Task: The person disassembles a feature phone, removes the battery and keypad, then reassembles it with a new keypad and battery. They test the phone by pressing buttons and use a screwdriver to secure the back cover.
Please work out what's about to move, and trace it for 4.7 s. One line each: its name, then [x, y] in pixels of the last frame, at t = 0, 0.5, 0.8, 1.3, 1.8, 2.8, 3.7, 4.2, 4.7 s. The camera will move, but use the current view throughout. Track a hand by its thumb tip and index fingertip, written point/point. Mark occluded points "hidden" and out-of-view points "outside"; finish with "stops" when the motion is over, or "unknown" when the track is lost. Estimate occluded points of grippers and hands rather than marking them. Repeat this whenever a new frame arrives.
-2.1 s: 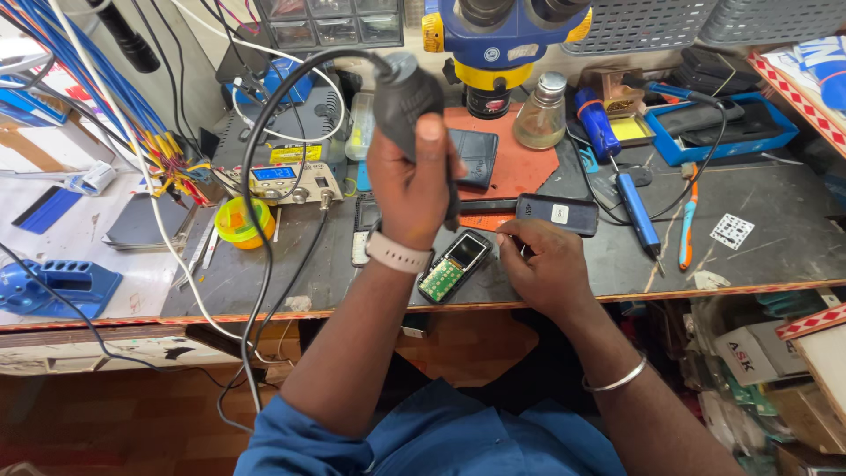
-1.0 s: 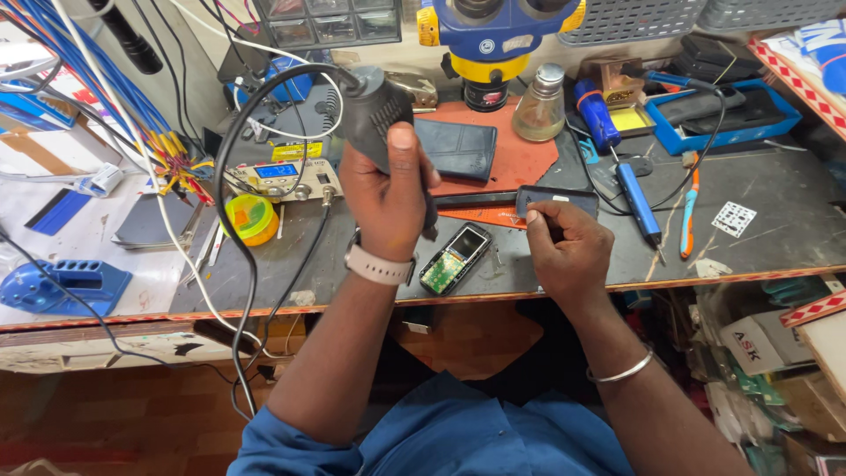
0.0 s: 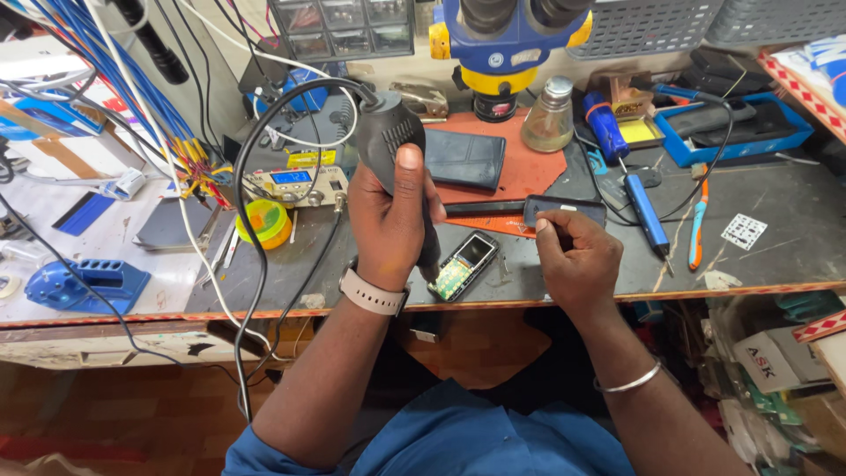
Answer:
black hot air gun: [399, 167] [393, 169] [368, 185] outside [140, 198] [203, 206] [213, 199] stops
left hand: [411, 151]/[425, 172] [412, 155]/[417, 169] [370, 182]/[401, 184] outside [151, 202]/[108, 185] [211, 261]/[223, 262] [213, 216]/[165, 218] [413, 321]/[381, 303] [487, 279]/[467, 241]

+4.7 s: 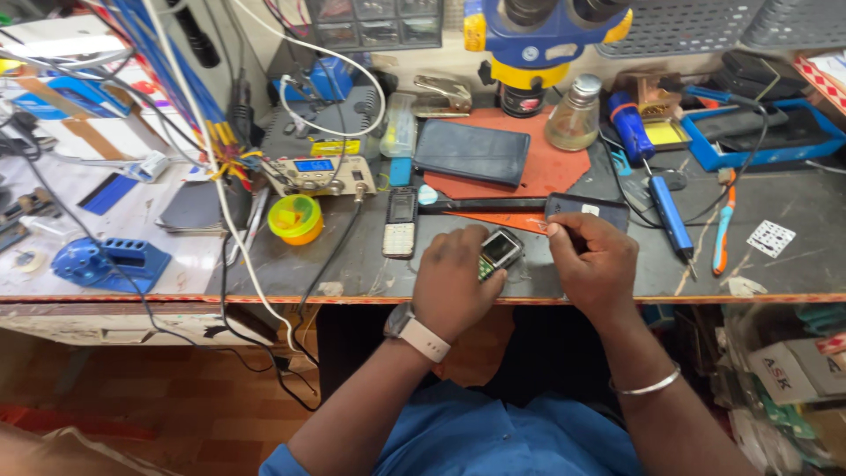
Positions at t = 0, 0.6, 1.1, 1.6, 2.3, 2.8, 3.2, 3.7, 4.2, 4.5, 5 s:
black feature phone body: [490, 257] [462, 245] [469, 243] [476, 241] [480, 242] stops
white keypad dome sheet: [771, 238] [771, 238] [765, 239] [670, 240] [524, 242] [526, 245] [541, 245] [536, 244] [531, 257] [512, 270] [497, 274]
left hand: [504, 276]/[485, 237] [459, 235]/[455, 206] [457, 238]/[454, 204] [467, 253]/[447, 199] [477, 261]/[453, 193] [477, 262]/[457, 194] [477, 263]/[458, 194] [476, 266]/[459, 194] stops
right hand: [554, 225]/[553, 219] [646, 219]/[655, 210] [769, 231]/[783, 228] [615, 260]/[609, 257] [545, 246]/[537, 233] [543, 247]/[539, 236] [547, 247]/[543, 229] [544, 249]/[544, 218] [541, 254]/[542, 238] [524, 262]/[519, 253] [504, 265]/[501, 259]

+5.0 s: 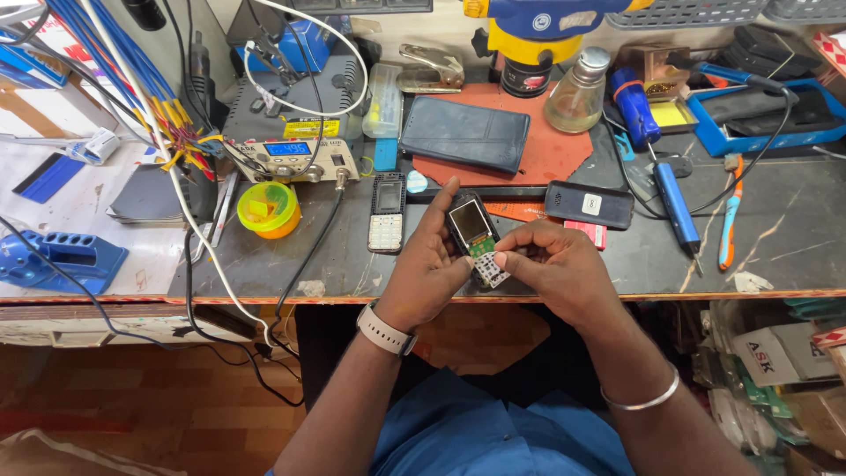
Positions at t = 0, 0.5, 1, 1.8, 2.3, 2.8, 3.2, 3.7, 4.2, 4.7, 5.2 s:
right hand: [499, 258]/[496, 251] [496, 253]/[492, 250] [494, 255]/[492, 251] [492, 255]/[492, 251] [492, 256]/[491, 251] [493, 254]/[492, 249] [492, 254]/[491, 251] [500, 256]/[503, 237] [497, 252]/[496, 238] [483, 259]/[492, 241] [506, 238]/[497, 231]

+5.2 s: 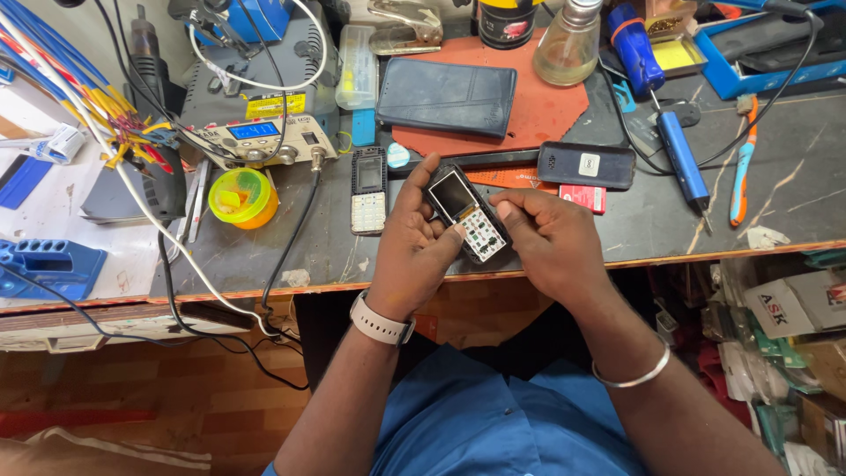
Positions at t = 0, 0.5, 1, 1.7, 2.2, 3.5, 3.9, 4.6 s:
right hand: [499, 209]/[489, 202] [479, 240]/[480, 212] [492, 233]/[488, 208] [487, 236]/[494, 227] [482, 246]/[487, 217] [495, 223]/[510, 211] stops

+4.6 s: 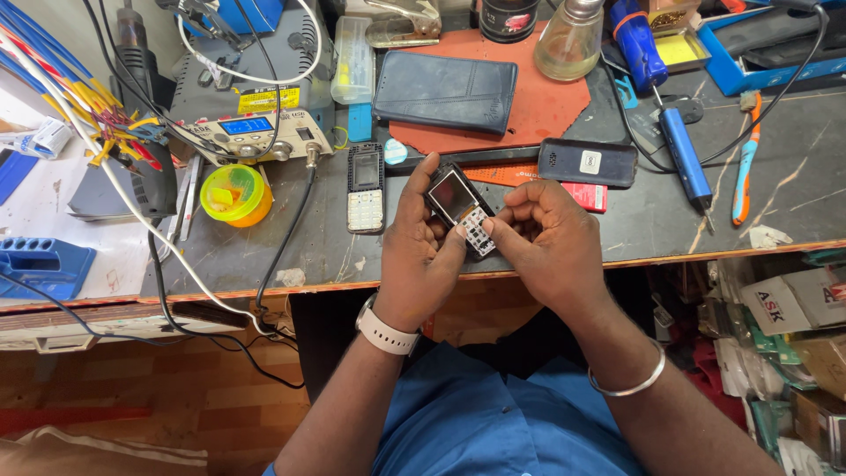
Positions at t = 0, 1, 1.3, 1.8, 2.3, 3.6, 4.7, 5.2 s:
black feature phone body: [461, 212] [461, 211] [459, 212] [461, 213] [460, 213] [471, 185] [478, 197] [476, 221]
white keypad dome sheet: [477, 233] [477, 232] [475, 233] [477, 235] [476, 236] [481, 210] [486, 227] [481, 222]
left hand: [458, 231]/[432, 155] [458, 231]/[431, 154] [457, 230]/[429, 155] [458, 230]/[432, 155] [457, 232]/[431, 154] [477, 231]/[452, 168] [477, 222]/[474, 197] [470, 229]/[467, 215]
right hand: [488, 223]/[506, 204] [483, 220]/[506, 197] [485, 226]/[505, 201] [482, 217]/[492, 215] [492, 225]/[490, 217] [511, 231]/[497, 196] [491, 221]/[487, 216] [498, 241]/[492, 220]

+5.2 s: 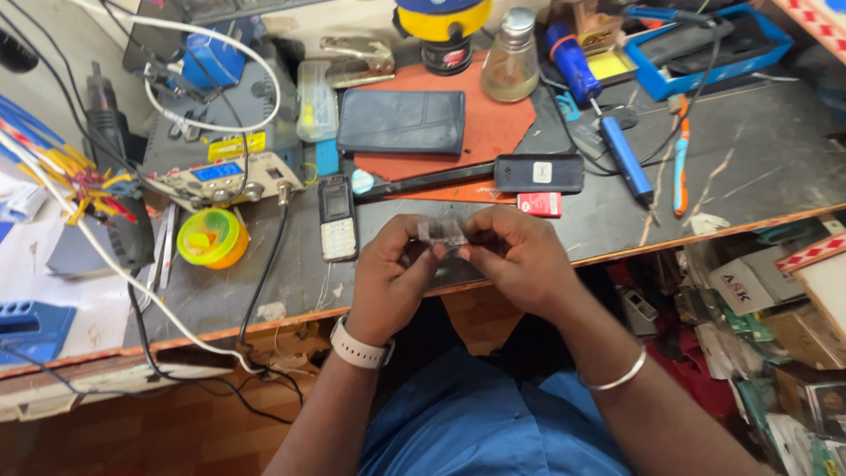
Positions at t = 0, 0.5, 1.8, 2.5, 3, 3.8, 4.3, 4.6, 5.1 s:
black feature phone body: [446, 238] [469, 265] [430, 221] [420, 217] [406, 217] [413, 224] [417, 225] stops
red phone battery: [539, 204] [539, 204] [539, 204] [534, 198] [532, 196] [489, 224] [457, 301] [455, 306] [486, 310]
left hand: [441, 246]/[437, 233] [450, 261]/[455, 234] [435, 237]/[437, 210] [394, 200]/[413, 187] [396, 177]/[425, 206] [414, 193]/[434, 191] [405, 188]/[439, 196] [401, 192]/[437, 198] [412, 193]/[456, 209]
right hand: [469, 254]/[461, 235] [489, 248]/[478, 233] [472, 248]/[463, 227] [508, 207]/[562, 191] [548, 184]/[539, 180] [504, 218]/[494, 206] [457, 286]/[427, 226] [454, 296]/[417, 227] [472, 279]/[420, 220]

